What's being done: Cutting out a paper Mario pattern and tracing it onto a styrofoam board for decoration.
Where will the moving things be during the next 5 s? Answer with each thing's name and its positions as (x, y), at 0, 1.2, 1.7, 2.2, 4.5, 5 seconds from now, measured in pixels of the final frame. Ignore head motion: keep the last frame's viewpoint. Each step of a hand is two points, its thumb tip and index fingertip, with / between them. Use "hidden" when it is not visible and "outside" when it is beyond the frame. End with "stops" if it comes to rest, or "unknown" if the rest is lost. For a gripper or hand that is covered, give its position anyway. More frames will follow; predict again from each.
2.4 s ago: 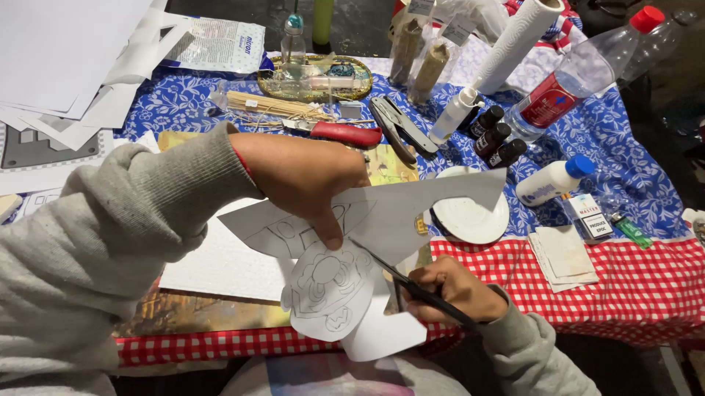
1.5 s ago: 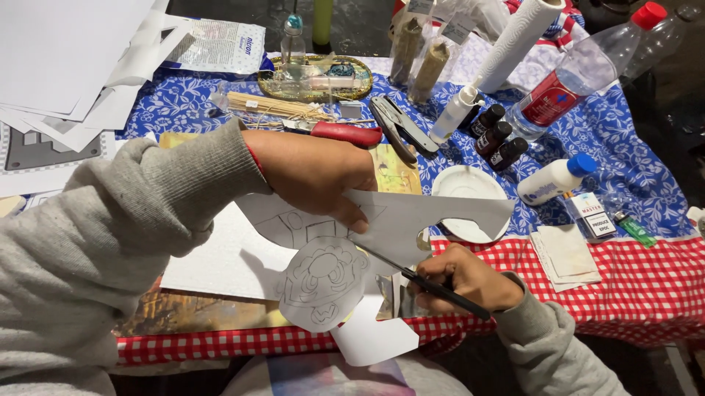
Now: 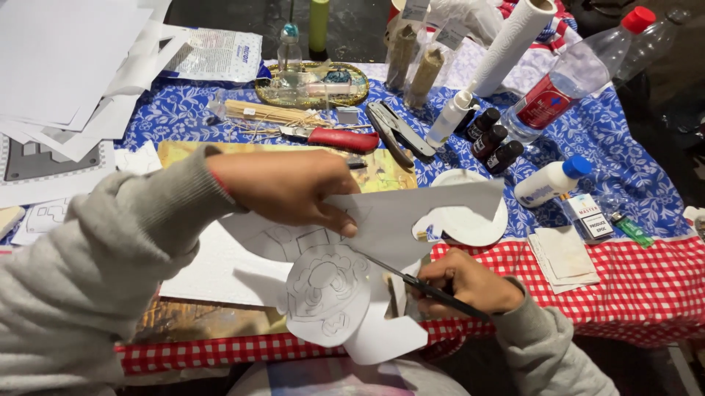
paper Mario cutout: (326, 286) (357, 280) (395, 291) (400, 285) (385, 319) (380, 332)
black-handled scissors: (414, 283) (430, 331) (399, 334) (387, 327) hidden hidden
white paper sheet with cut-out holes: (402, 217) (274, 193) (346, 207) (349, 203) (368, 220) (373, 230)
left hand: (350, 236)/(347, 228) (289, 243)/(296, 231) (345, 260)/(344, 242) (352, 263)/(349, 245) (346, 283)/(350, 247) (345, 289)/(350, 264)
right hand: (426, 312)/(417, 298) (407, 339)/(385, 279) (377, 350)/(370, 319) (369, 343)/(365, 338) unknown

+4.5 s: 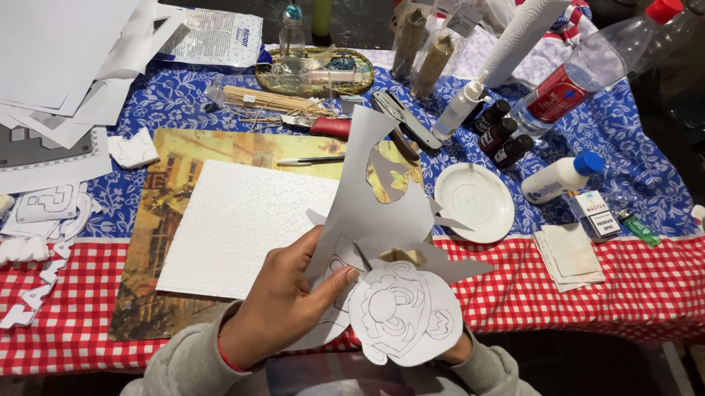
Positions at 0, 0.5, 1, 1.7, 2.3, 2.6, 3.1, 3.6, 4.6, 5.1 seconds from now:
paper Mario cutout: (392, 310) (387, 323) (384, 332) (381, 335) (379, 332) (379, 334) (329, 248) (320, 278) (311, 206) (287, 208)
black-handled scissors: hidden hidden hidden (371, 276) (369, 273) (369, 274) (475, 287) (405, 205) (465, 229) (481, 276)
white paper sheet with cut-out holes: (377, 209) (382, 220) (383, 225) (386, 230) (381, 228) (379, 229) (326, 173) (406, 279) (343, 307) (335, 304)
left hand: (353, 273)/(357, 236) (351, 279)/(357, 254) (352, 286)/(358, 256) (351, 290)/(361, 253) (349, 286)/(360, 249) (349, 288)/(360, 248) (298, 214)/(305, 184) (345, 233)/(353, 216) (330, 261)/(350, 217) (342, 219)/(340, 208)

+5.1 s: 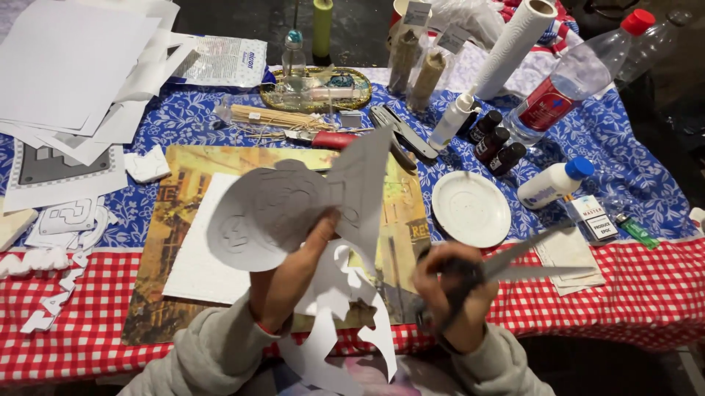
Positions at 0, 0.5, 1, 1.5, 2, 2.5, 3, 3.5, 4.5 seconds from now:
paper Mario cutout: (284, 211) (260, 211) (255, 209) (257, 227) (262, 225) (261, 228) (261, 230) (265, 233) (275, 231)
black-handled scissors: (474, 275) (383, 310) (379, 301) (380, 298) (376, 294) (375, 294) (375, 293) (375, 294) (375, 288)
white paper sheet with cut-out holes: (331, 303) (318, 296) (317, 297) (318, 296) (318, 301) (316, 302) (316, 302) (320, 298) (324, 302)
left hand: (336, 221)/(335, 211) (318, 217)/(335, 219) (309, 224)/(329, 225) (319, 230)/(322, 222) (323, 234)/(329, 226) (322, 232)/(326, 223) (322, 233)/(327, 224) (325, 234)/(331, 226) (330, 244)/(340, 238)
right hand: (439, 273)/(444, 251) (404, 353)/(373, 339) (396, 336)/(361, 329) (384, 334)/(364, 304) (379, 333)/(365, 306) (380, 334)/(364, 303) (374, 336)/(368, 309) (370, 329)/(366, 313) (357, 310)/(362, 301)

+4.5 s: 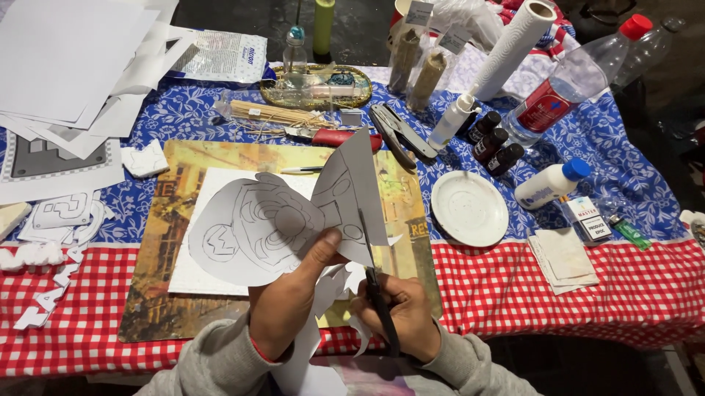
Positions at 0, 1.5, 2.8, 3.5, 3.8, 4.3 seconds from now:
paper Mario cutout: (275, 225) (307, 233) (307, 237) (244, 161) (257, 160) (244, 177)
black-handled scissors: (373, 284) (389, 278) (399, 257) (405, 219) (385, 189) (389, 184)
white paper sheet with cut-out holes: (327, 295) (319, 307) (319, 307) (319, 307) (319, 307) (307, 274)
left hand: (331, 239)/(340, 233) (355, 255)/(357, 254) (356, 259)/(358, 253) (262, 198)/(258, 157) (261, 208)/(260, 163) (243, 208)/(257, 181)
right hand: (356, 306)/(360, 297) (362, 288)/(355, 277) (375, 269)/(372, 267) (411, 243)/(419, 218) (406, 201)/(405, 178) (366, 244)/(364, 205)

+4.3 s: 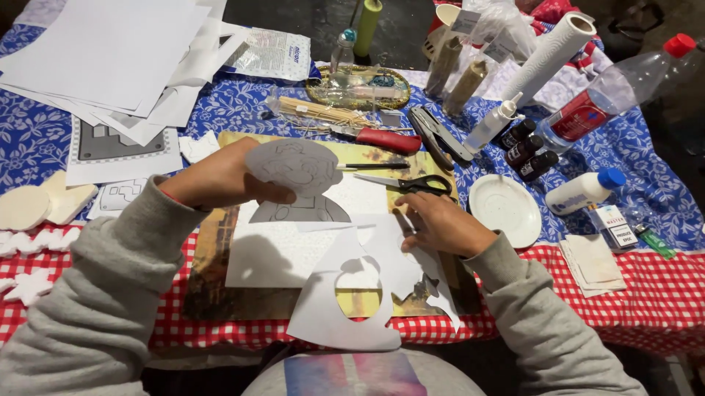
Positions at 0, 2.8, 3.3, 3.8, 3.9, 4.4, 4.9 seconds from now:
paper Mario cutout: (295, 174) (268, 271) (253, 261) (336, 224) (345, 227) (354, 234) (351, 237)
white paper sheet with cut-out holes: (377, 270) (132, 28) (142, 61) (142, 61) (142, 61) hidden hidden
left hand: (294, 203)/(306, 178) (245, 293)/(251, 278) (245, 291)/(250, 275) (321, 258)/(312, 240) (332, 275)/(323, 250) (366, 324)/(359, 293) (384, 325)/(377, 290)
right hand: (401, 246)/(400, 209) outside (274, 143)/(268, 142) (363, 210)/(361, 197) (369, 212)/(369, 201) (378, 220)/(380, 213) (376, 225)/(379, 216)

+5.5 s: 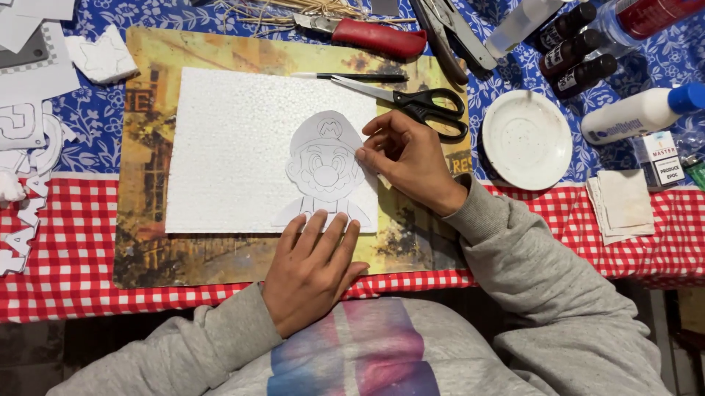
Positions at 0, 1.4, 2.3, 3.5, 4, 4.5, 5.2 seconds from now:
paper Mario cutout: (326, 171) (324, 172) (326, 171) (320, 173) (313, 167) (316, 169) (303, 167)
black pen with white cap: (350, 77) (350, 77) (350, 77) (350, 77) (350, 77) (350, 77) (382, 120)
left hand: (364, 266)/(353, 223) (364, 272)/(352, 227) (362, 272)/(353, 229) (353, 246)/(348, 211) (336, 214)/(336, 180) (361, 220)/(341, 169) (362, 222)/(335, 178)
right hand: (360, 155)/(366, 135) (360, 156)/(364, 133) (357, 157)/(363, 134) (342, 208)/(325, 175) (347, 199)/(332, 157) (372, 117)/(356, 91) (328, 130)/(333, 115)

